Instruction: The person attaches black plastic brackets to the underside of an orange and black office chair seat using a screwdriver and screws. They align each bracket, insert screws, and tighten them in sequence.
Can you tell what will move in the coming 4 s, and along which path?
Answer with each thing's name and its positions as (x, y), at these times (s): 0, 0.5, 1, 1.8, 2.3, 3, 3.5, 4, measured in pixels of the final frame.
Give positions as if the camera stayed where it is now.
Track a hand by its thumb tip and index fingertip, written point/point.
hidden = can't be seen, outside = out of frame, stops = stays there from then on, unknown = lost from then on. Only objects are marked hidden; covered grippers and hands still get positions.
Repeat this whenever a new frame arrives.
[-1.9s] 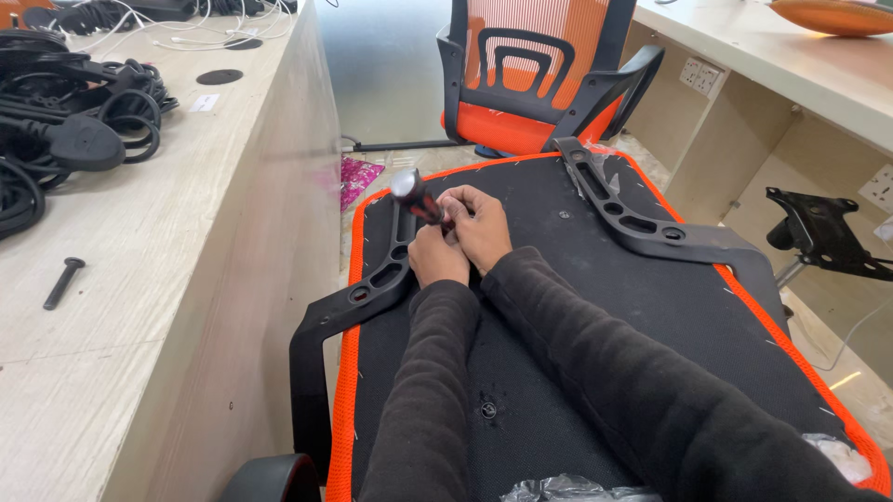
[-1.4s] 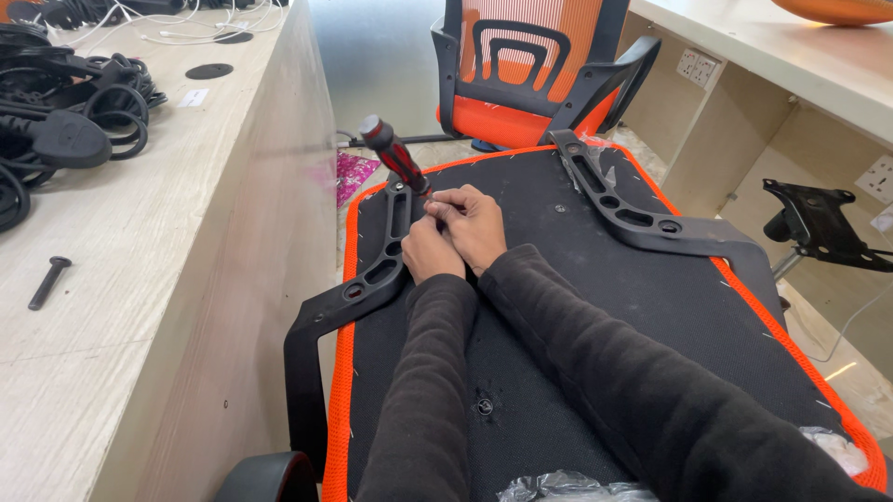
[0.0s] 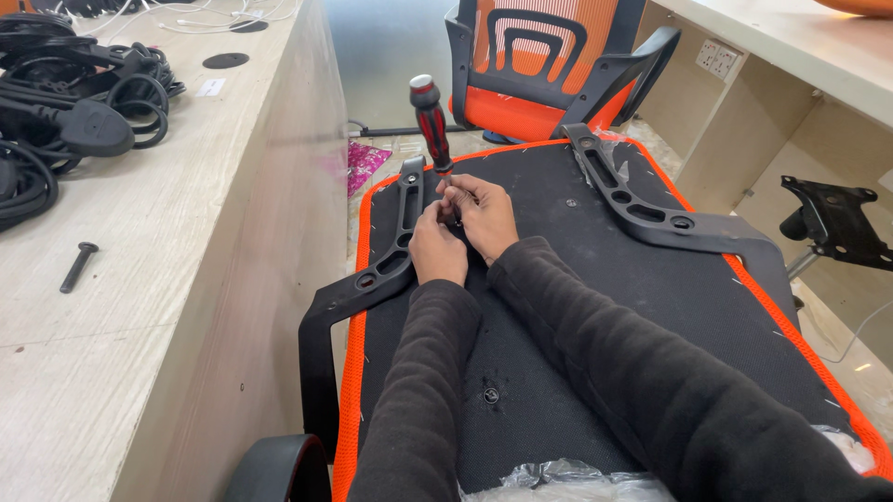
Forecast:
red and black screwdriver: (437, 145) (450, 138) (441, 140) (425, 141) (447, 131) (418, 144) (434, 134) (430, 134)
left hand: (442, 224)/(442, 202) (455, 211)/(454, 207) stops

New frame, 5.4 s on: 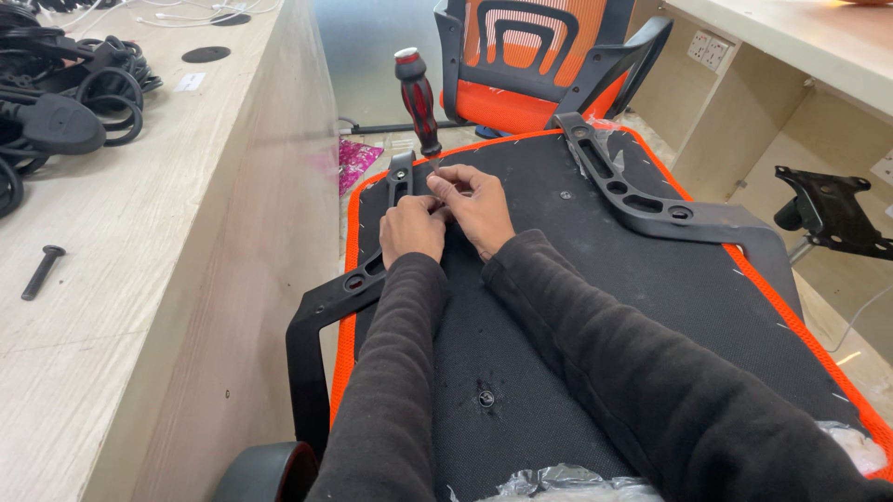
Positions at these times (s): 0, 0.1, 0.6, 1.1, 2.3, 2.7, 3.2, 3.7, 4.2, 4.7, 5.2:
red and black screwdriver: (424, 123) (421, 125) (439, 122) (437, 121) (442, 121) (434, 128) (429, 126) (416, 129) (417, 125) (435, 118) (443, 118)

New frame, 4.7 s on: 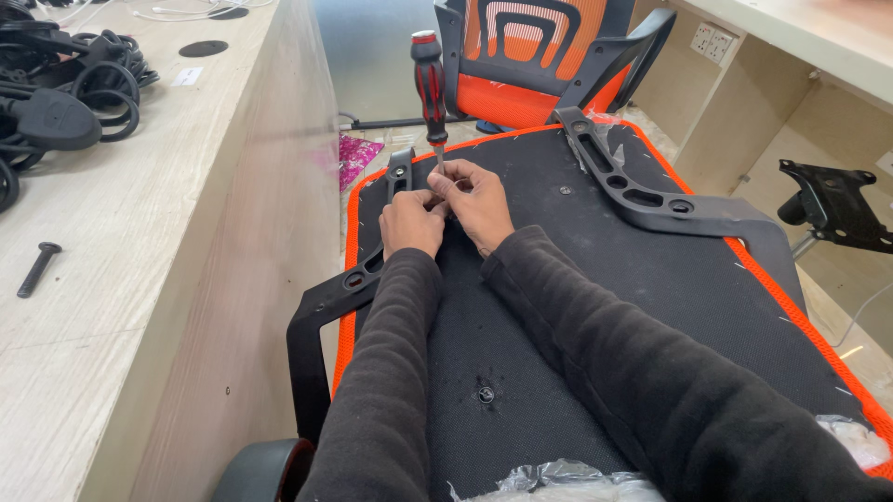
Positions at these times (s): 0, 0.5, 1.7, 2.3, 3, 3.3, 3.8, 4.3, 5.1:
red and black screwdriver: (434, 112) (442, 111) (386, 139) (403, 149) (401, 155) (402, 155) (403, 157) (404, 158) (442, 188)
left hand: (446, 200)/(440, 196) (448, 193)/(442, 192) (404, 184)/(412, 204) (409, 189)/(413, 209) (408, 192)/(412, 212) (408, 192)/(412, 212) (408, 194)/(412, 215) (409, 195)/(412, 214) (434, 224)/(429, 228)
right hand: (433, 179)/(430, 178) (439, 176)/(435, 177) (430, 217)/(433, 206) (439, 214)/(440, 207) (439, 215)/(428, 211) (448, 218)/(430, 216) (446, 222)/(425, 221) (446, 221)/(428, 221) (485, 221)/(470, 215)

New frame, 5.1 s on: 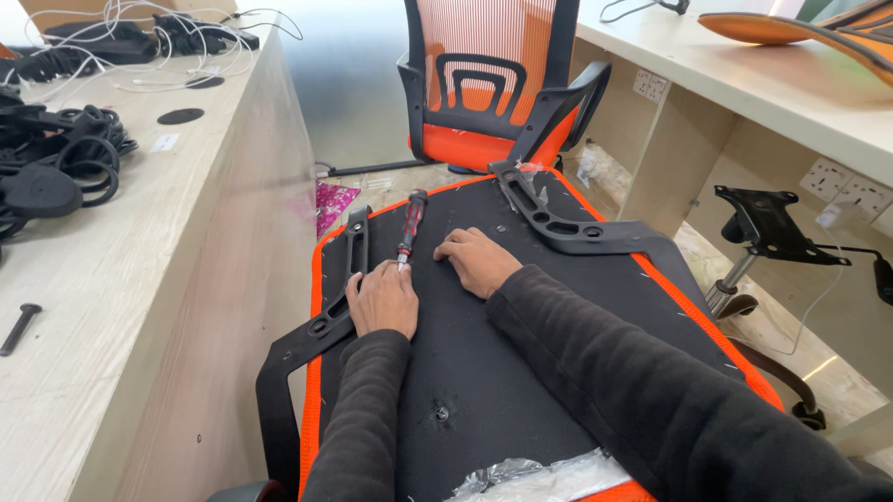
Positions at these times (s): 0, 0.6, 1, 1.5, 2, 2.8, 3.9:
red and black screwdriver: (410, 233) (470, 249) (477, 241) (498, 243) (597, 186) (537, 163) (517, 159)
left hand: (404, 267)/(401, 271) (455, 284)/(445, 278) (472, 278)/(468, 282) (490, 285)/(485, 285) (498, 317)/(504, 304) (482, 308)/(495, 297) (510, 267)/(506, 268)
right hand: (452, 261)/(438, 256) (504, 254)/(499, 245) (487, 313)/(477, 299) (485, 266)/(480, 274) (571, 199)/(570, 200) (520, 191)/(518, 181) (514, 172)/(503, 182)

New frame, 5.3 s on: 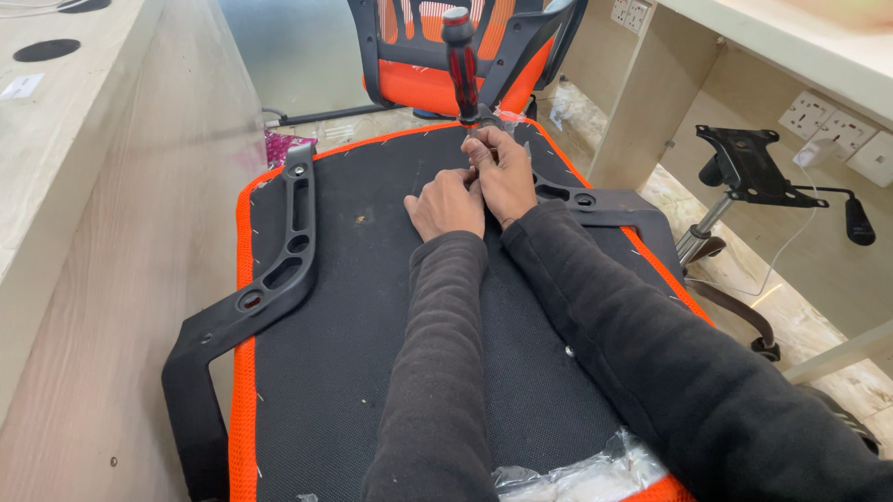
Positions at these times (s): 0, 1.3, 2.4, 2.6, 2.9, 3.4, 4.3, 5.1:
red and black screwdriver: (466, 91) (465, 85) (484, 80) (458, 85) (478, 79) (482, 82) (473, 79) (470, 78)

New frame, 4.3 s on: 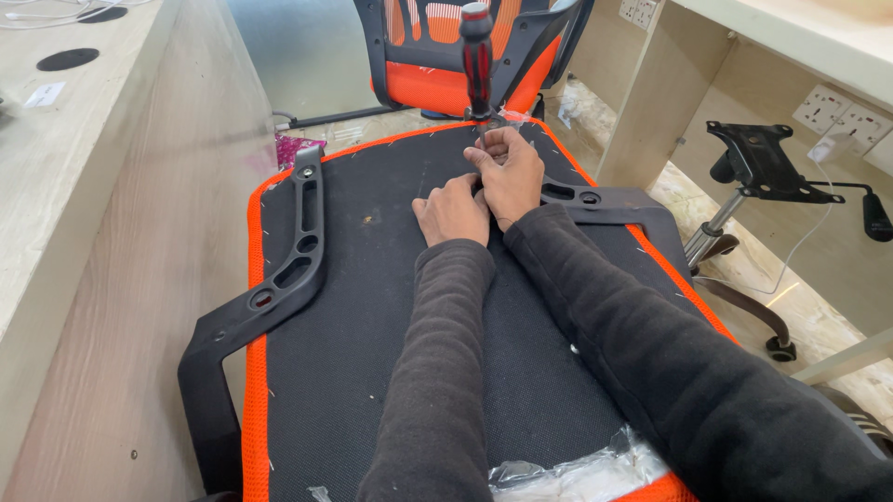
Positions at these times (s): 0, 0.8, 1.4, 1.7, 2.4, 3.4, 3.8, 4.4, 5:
red and black screwdriver: (479, 84) (476, 83) (499, 80) (452, 93) (488, 82) (491, 77) (495, 80) (473, 79) (472, 81)

